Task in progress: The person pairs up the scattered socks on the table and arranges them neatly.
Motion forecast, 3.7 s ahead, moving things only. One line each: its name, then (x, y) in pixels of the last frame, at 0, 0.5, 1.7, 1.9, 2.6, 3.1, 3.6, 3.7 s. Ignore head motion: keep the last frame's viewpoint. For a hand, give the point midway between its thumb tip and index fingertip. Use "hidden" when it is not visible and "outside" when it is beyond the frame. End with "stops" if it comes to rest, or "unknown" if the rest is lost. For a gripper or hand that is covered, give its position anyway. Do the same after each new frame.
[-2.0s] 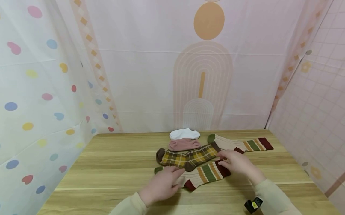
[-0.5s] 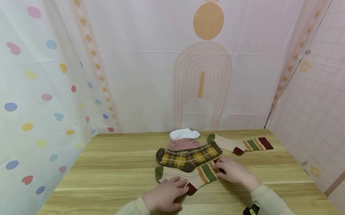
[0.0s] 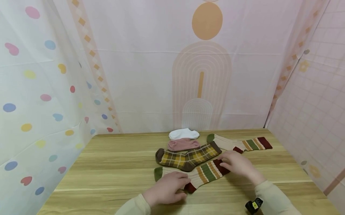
left hand: (181, 185) (183, 171) (186, 159) (187, 158) (190, 157) (194, 155) (198, 154) (198, 154)
right hand: (210, 160) (216, 151) (218, 148) (218, 149) (220, 150) (222, 148) (224, 145) (225, 143)

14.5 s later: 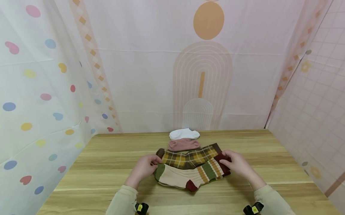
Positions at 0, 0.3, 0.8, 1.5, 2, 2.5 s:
left hand: (151, 164) (151, 165) (150, 164) (175, 177) (180, 193) (175, 197)
right hand: (211, 158) (212, 161) (215, 160) (207, 166) (203, 178) (202, 181)

